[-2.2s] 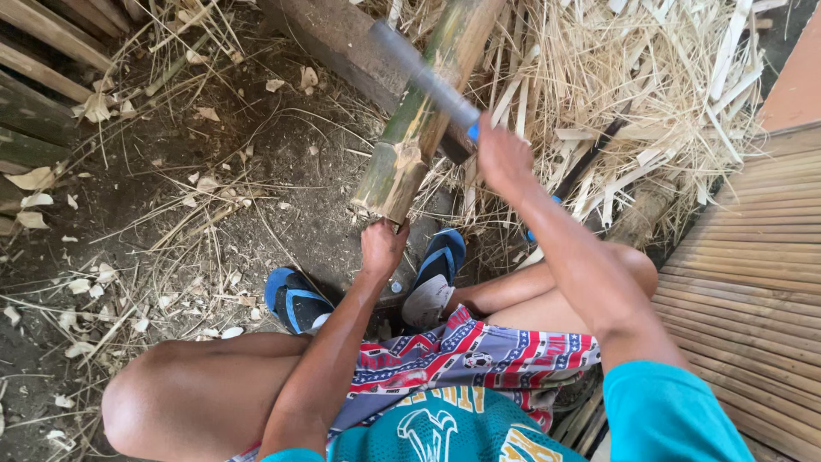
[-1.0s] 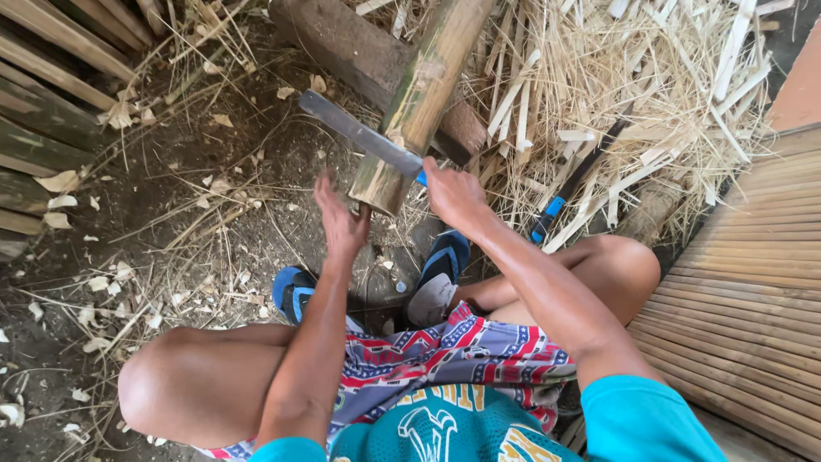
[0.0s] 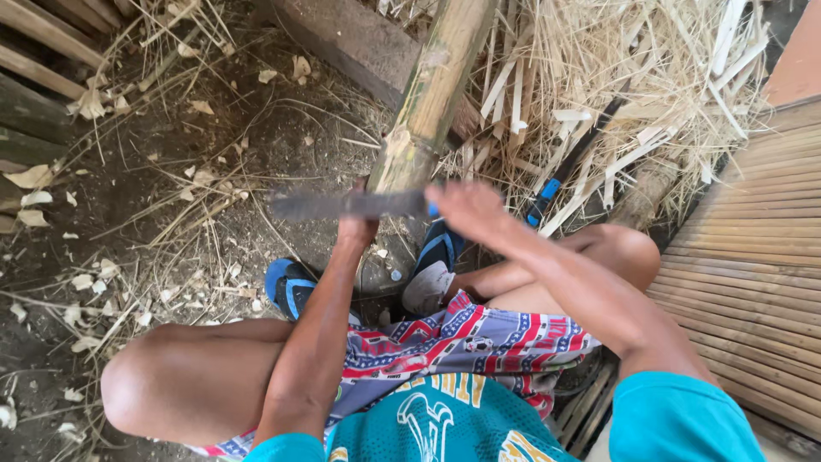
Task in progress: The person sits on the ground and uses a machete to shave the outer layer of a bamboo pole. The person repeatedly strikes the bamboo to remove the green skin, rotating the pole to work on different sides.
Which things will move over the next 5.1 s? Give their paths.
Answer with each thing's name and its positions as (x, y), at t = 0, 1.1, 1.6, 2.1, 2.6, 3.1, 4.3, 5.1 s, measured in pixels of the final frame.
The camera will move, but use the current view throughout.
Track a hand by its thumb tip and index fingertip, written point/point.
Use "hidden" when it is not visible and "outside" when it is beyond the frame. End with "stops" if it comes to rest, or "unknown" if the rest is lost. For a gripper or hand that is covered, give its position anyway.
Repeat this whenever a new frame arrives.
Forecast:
machete with blue handle: (378, 204) (386, 158) (466, 84) (363, 181) (377, 159) (416, 107) (444, 99) (377, 163)
green bamboo pole: (430, 92) (426, 101) (423, 99) (415, 96) (406, 100) (423, 105) (422, 108) (419, 111)
left hand: (368, 195)/(366, 177) (364, 200)/(366, 178) (363, 199)/(368, 186) (363, 192)/(367, 189) (357, 192)/(361, 186) (378, 208)/(382, 199) (362, 204)/(368, 182) (362, 206)/(369, 193)
right hand: (439, 191)/(452, 199) (451, 176)/(449, 174) (484, 146)/(487, 136) (432, 195)/(427, 188) (432, 197)/(428, 192) (461, 158)/(464, 146) (479, 154)/(480, 141) (434, 207)/(436, 193)

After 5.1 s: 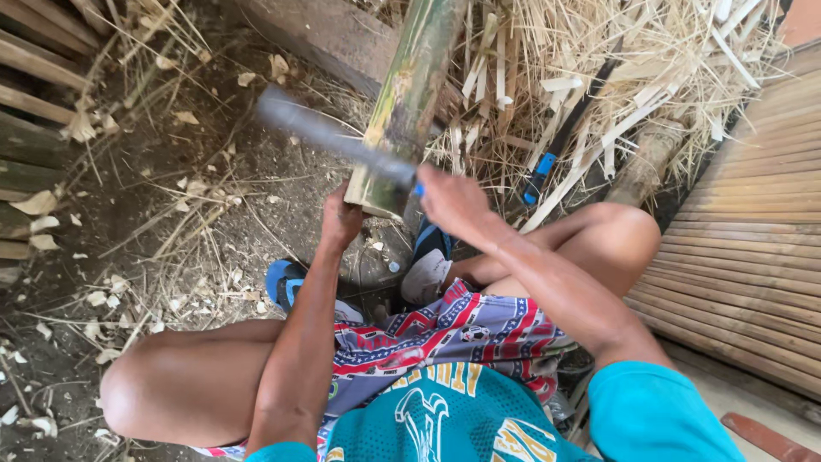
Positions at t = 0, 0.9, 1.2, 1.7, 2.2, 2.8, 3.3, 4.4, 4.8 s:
machete with blue handle: (366, 154) (384, 137) (442, 89) (374, 138) (416, 101) (367, 202) (480, 72) (377, 137) (430, 83)
right hand: (429, 193)/(429, 178) (434, 178)/(434, 170) (463, 149)/(470, 133) (426, 186)/(428, 177) (462, 161)/(463, 142) (440, 195)/(437, 190) (487, 135)/(494, 122) (426, 183)/(429, 175) (468, 145)/(472, 130)

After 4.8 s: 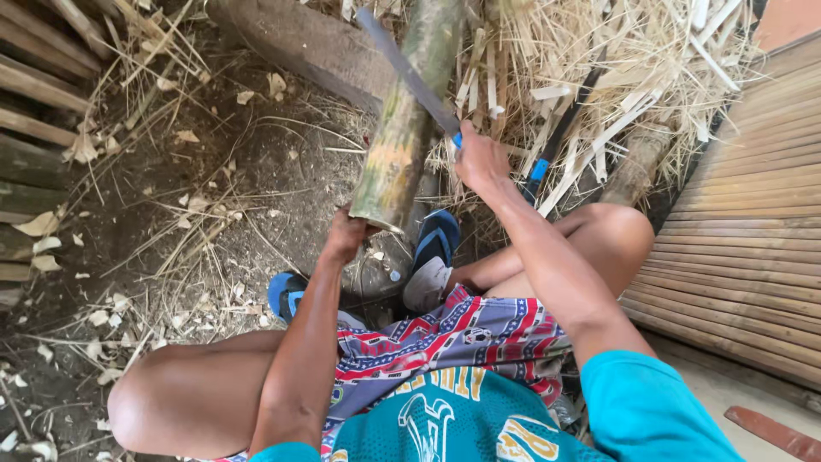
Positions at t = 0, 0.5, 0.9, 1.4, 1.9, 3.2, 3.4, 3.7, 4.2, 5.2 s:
machete with blue handle: (425, 94) (389, 140) (368, 175) (430, 99) (363, 179) (435, 105) (420, 127) (370, 217) (365, 218) (402, 136)
left hand: (372, 207)/(376, 194) (355, 198)/(356, 180) (354, 200)/(357, 187) (362, 213)/(358, 191) (355, 208)/(357, 193) (384, 213)/(386, 205) (371, 218)/(366, 182) (365, 209)/(368, 189) (369, 203)/(374, 190) (373, 217)/(367, 197)
right hand: (464, 151)/(468, 137) (434, 189)/(439, 172) (426, 211)/(424, 205) (461, 162)/(462, 151) (422, 218)/(422, 211) (467, 165)/(475, 154) (452, 180)/(462, 163) (433, 215)/(441, 221) (430, 218)/(424, 210) (448, 183)/(452, 171)

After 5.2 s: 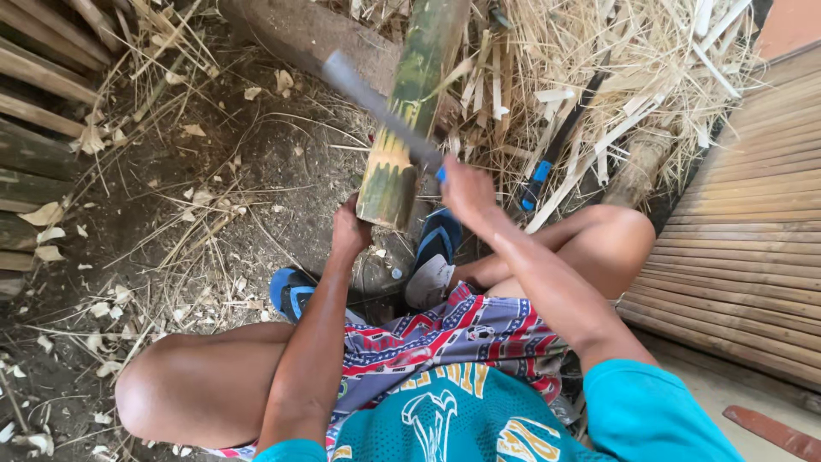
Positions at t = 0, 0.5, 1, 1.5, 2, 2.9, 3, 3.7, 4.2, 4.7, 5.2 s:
machete with blue handle: (403, 133) (394, 154) (423, 106) (374, 181) (415, 97) (419, 73) (406, 72) (384, 72) (369, 50) (325, 89) (290, 113)
green bamboo pole: (413, 103) (410, 96) (410, 95) (402, 100) (399, 97) (418, 53) (392, 57) (359, 71) (353, 101) (309, 125) (299, 129)
left hand: (372, 214)/(366, 193) (372, 215)/(367, 196) (375, 214)/(366, 193) (372, 219)/(362, 201) (362, 214)/(358, 197) (395, 132)/(371, 125) (380, 135)/(355, 123) (356, 180)/(296, 132) (328, 220)/(305, 184) (308, 245)/(238, 207) (300, 240)/(237, 213)
right hand: (448, 181)/(452, 170) (442, 193)/(440, 186) (457, 166)/(461, 153) (434, 190)/(430, 186) (448, 161)/(450, 142) (443, 135)/(455, 120) (439, 137)/(450, 99) (423, 123)/(433, 98) (420, 106)/(426, 74) (372, 130)/(383, 114) (360, 134)/(357, 123)

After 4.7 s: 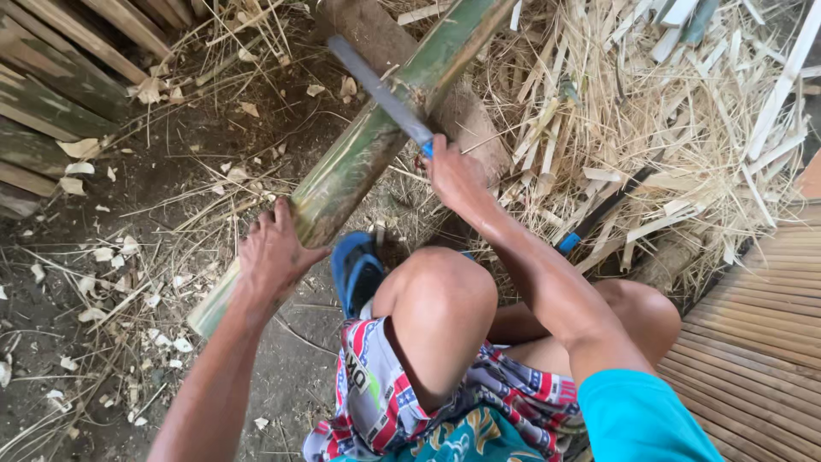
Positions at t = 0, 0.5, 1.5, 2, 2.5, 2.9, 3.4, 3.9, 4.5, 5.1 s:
machete with blue handle: (395, 109) (356, 121) (407, 83) (458, 62) (382, 102) (502, 52) (404, 92) (419, 96) (450, 96) (363, 149)
green bamboo pole: (372, 139) (362, 140) (354, 150) (349, 164) (350, 166) (357, 166) (355, 168) (381, 159) (370, 166) (364, 179)
left hand: (335, 253)/(277, 196) (331, 247)/(277, 203) (330, 248)/(276, 206) (333, 255)/(277, 208) (336, 256)/(275, 207) (342, 257)/(279, 210) (341, 258)/(285, 211) (352, 250)/(308, 201) (347, 262)/(293, 214) (352, 266)/(295, 217)
right hand: (428, 159)/(442, 148) (415, 160)/(415, 149) (446, 132)/(448, 123) (478, 103)/(480, 99) (433, 139)/(436, 148) (511, 90)/(517, 78) (445, 138)/(445, 128) (472, 137)/(478, 125) (462, 153)/(479, 141) (419, 183)/(426, 171)

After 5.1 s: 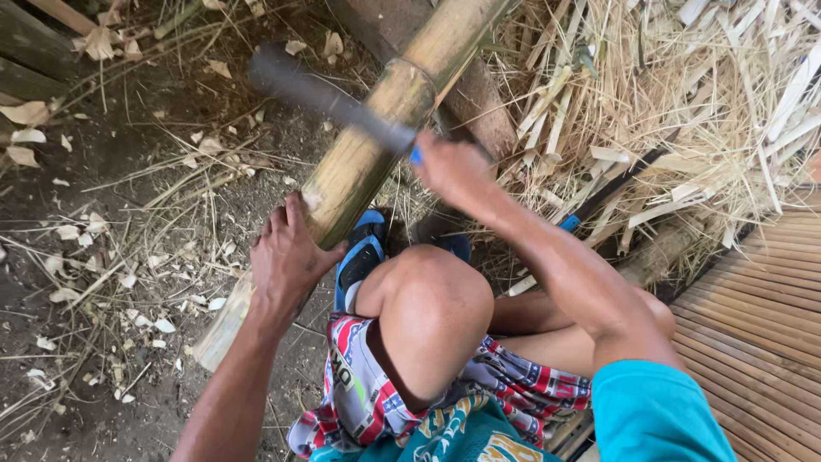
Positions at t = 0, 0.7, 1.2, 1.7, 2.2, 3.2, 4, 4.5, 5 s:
machete with blue handle: (363, 121) (413, 67) (431, 53) (394, 85) (497, 50) (437, 95) (357, 153) (379, 120) (425, 73)
green bamboo pole: (363, 154) (356, 151) (359, 148) (354, 151) (360, 151) (383, 145) (368, 155) (365, 157) (361, 152)
left hand: (347, 247)/(287, 192) (335, 246)/(277, 192) (331, 242)/(282, 190) (331, 237)/(278, 181) (339, 242)/(286, 192) (345, 242)/(306, 178) (348, 245)/(301, 178) (347, 245)/(293, 176) (341, 244)/(293, 179)
right hand: (421, 162)/(429, 149) (451, 121)/(456, 123) (454, 112)/(461, 105) (447, 137)/(454, 130) (501, 105)/(509, 102) (461, 153)/(483, 138) (433, 156)/(437, 150) (442, 144)/(449, 143) (454, 132)/(459, 126)

